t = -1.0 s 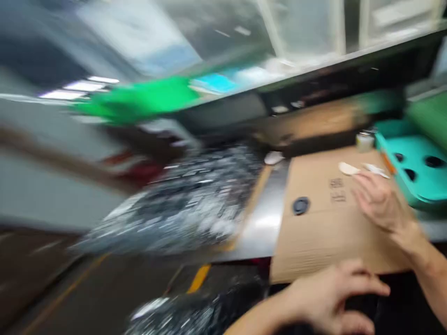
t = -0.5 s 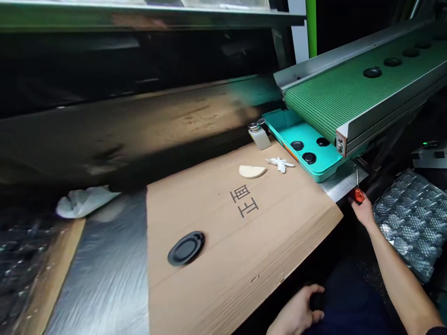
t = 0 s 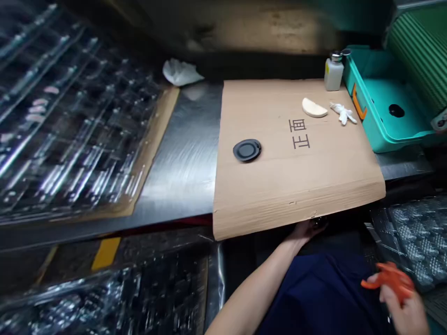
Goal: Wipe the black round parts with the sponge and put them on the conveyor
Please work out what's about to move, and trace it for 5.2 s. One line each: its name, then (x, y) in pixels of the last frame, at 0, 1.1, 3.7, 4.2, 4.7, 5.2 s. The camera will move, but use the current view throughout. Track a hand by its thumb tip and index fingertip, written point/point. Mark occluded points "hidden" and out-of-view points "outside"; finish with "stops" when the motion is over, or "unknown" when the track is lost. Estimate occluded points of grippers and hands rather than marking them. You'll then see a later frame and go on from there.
orange-handled screwdriver: (391, 279) (348, 259) hidden (406, 189) stops
left hand: (317, 211)/(320, 211) (318, 210)/(318, 211) outside unknown
right hand: (375, 285)/(371, 273) (347, 272)/(350, 267) unknown

